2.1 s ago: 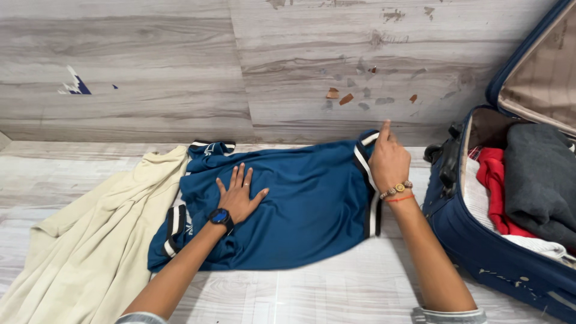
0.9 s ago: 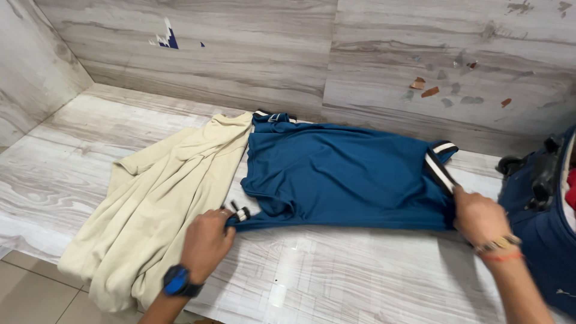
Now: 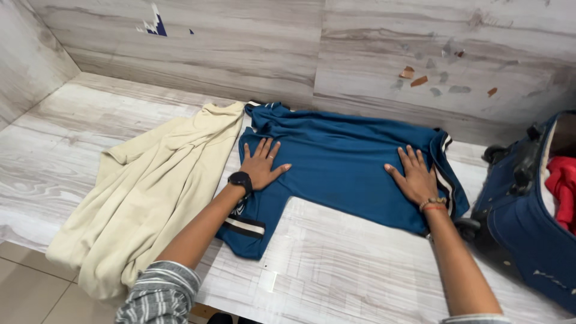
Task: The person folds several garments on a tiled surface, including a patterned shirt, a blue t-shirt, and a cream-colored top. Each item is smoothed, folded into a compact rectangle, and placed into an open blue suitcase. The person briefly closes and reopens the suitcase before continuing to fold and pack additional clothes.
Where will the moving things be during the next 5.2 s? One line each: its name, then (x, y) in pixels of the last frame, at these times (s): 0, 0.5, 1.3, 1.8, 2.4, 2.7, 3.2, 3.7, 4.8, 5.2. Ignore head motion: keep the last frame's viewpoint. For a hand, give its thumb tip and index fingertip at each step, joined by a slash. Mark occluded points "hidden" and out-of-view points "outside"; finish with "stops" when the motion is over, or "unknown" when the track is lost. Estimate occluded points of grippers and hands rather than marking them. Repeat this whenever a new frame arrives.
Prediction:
blue t-shirt with striped trim: (342, 167) (335, 172) (334, 177) (337, 172) (309, 180) (318, 185) (316, 189) (315, 188) (320, 184) (323, 185)
left hand: (288, 168)/(276, 141) (253, 223)/(238, 186) (201, 198)/(211, 187) (253, 185)/(229, 186) (193, 180)/(183, 164) (306, 194)/(301, 168) (335, 190)/(324, 161) stops
right hand: (387, 168)/(401, 148) (371, 217)/(378, 187) (462, 220)/(466, 220) (411, 198)/(420, 178) (401, 228)/(404, 205) (429, 229)/(429, 216) (436, 183)/(438, 187) (417, 170)/(421, 168) (390, 246)/(385, 205) (403, 224)/(405, 202)

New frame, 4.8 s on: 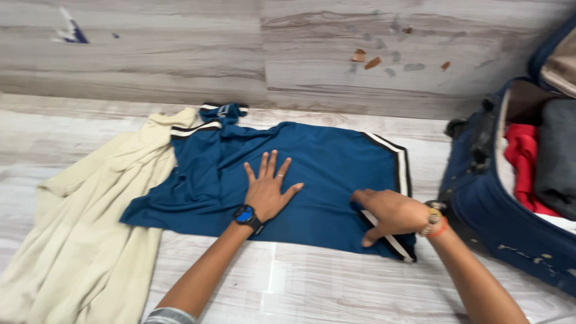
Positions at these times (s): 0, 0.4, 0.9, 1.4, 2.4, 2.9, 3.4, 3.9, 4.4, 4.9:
blue t-shirt with striped trim: (288, 184) (292, 184) (295, 184) (304, 173) (304, 172) (295, 178) (290, 186) (287, 189) (300, 187) (301, 190)
left hand: (301, 186)/(287, 158) (302, 184)/(288, 156) (209, 205)/(221, 188) (202, 138)/(190, 131) (186, 123)/(177, 134) (163, 188)/(156, 179) (221, 189)/(228, 192) (211, 178)/(223, 179) (183, 166)/(193, 172) (223, 146)/(232, 132)
right hand: (366, 239)/(357, 196) (377, 213)/(376, 190) (359, 210)/(368, 208) (354, 189)/(350, 162) (292, 242)/(286, 207) (255, 226)/(253, 221) (216, 129)/(217, 108) (209, 95)/(207, 86) (309, 178)/(301, 174) (374, 146)/(373, 137)

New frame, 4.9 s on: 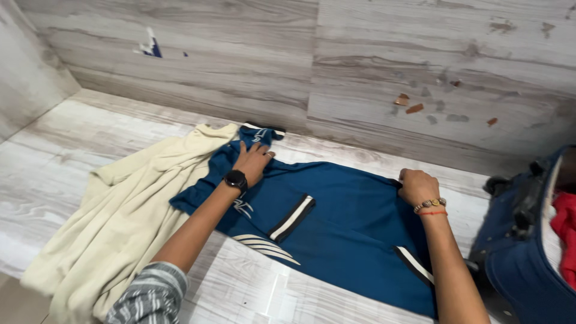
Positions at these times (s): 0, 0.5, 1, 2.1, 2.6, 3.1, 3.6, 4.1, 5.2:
blue t-shirt with striped trim: (324, 221) (323, 236) (328, 230) (313, 229) (323, 234) (318, 237) (305, 232) (271, 215) (344, 226)
left hand: (259, 164)/(270, 153) (232, 176)/(235, 171) (272, 159)/(259, 150) (173, 184)/(166, 172) (289, 213)/(281, 191) (296, 223)/(293, 196) (288, 222)/(294, 211) (239, 171)/(273, 186) (255, 187)/(262, 190)
right hand: (405, 190)/(405, 182) (437, 229)/(434, 215) (295, 224)/(295, 193) (311, 227)/(312, 193) (404, 248)/(412, 215) (412, 248)/(436, 227) (398, 240)/(410, 235) (290, 167)/(297, 155) (376, 191)/(368, 178)

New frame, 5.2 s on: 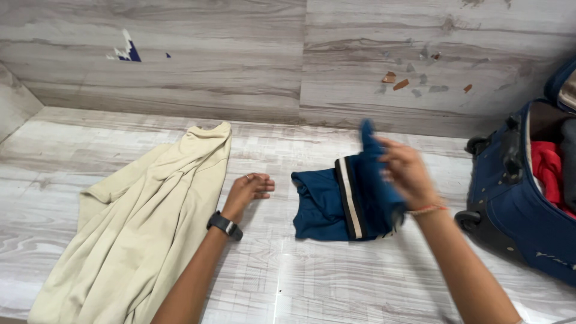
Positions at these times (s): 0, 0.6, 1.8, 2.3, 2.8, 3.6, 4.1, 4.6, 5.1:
blue t-shirt with striped trim: (353, 198) (321, 198) outside (575, 190) stops
cream sweatshirt: (140, 229) (140, 229) (140, 229) (140, 229) (139, 228) (271, 219) (372, 246) (363, 237) (329, 167)
left hand: (261, 175)/(267, 178) (300, 195)/(289, 186) outside (433, 199)/(437, 175) (225, 166)/(186, 153) (355, 150)/(351, 140) (340, 205)/(335, 190) (340, 196)/(345, 157) (246, 213)/(221, 179)
right hand: (381, 159)/(371, 148) (331, 180)/(344, 173) outside (383, 166)/(382, 137) (335, 179)/(338, 157) (375, 152)/(371, 144) (483, 174)/(468, 148) (490, 134)/(490, 132) outside

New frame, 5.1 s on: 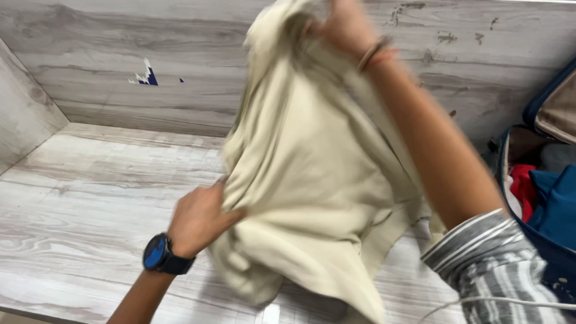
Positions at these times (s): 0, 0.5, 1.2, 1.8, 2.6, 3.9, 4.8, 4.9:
cream sweatshirt: (315, 171) (293, 221) (314, 197) (321, 195) (329, 179) (320, 184) (327, 196) (328, 198)
left hand: (243, 214)/(223, 184) (289, 218)/(277, 194) (311, 170)/(299, 156) (303, 166)/(298, 155) (335, 209)/(316, 213) (143, 218)/(160, 209) (234, 253)/(220, 240) (224, 242)/(220, 228)
right hand: (322, 28)/outside (343, 207)/(356, 217) (364, 173)/(374, 161) (365, 170)/(373, 160) (360, 190)/(363, 189) (432, 214)/(425, 211) (417, 245)/(424, 215) (433, 239)/(423, 214)

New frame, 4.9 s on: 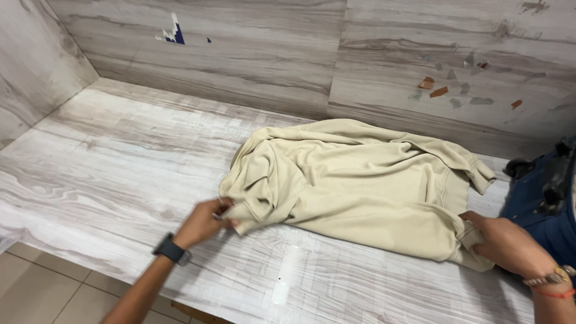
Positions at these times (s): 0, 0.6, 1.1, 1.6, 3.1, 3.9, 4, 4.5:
cream sweatshirt: (356, 189) (347, 188) (346, 181) (352, 183) (351, 184) (347, 198) (347, 198) (340, 195)
left hand: (238, 224)/(236, 208) (223, 157)/(199, 149) (208, 159)/(209, 163) (230, 193)/(230, 179) (379, 269)/(386, 230) (363, 280)/(359, 278) (356, 218)/(355, 214) (304, 154)/(312, 165)
right hand: (475, 249)/(466, 217) (410, 205)/(402, 183) (306, 192)/(310, 193) (238, 129)/(240, 122) (473, 206)/(473, 185) (429, 246)/(424, 224) (413, 207)/(415, 191) (434, 128)/(436, 133)

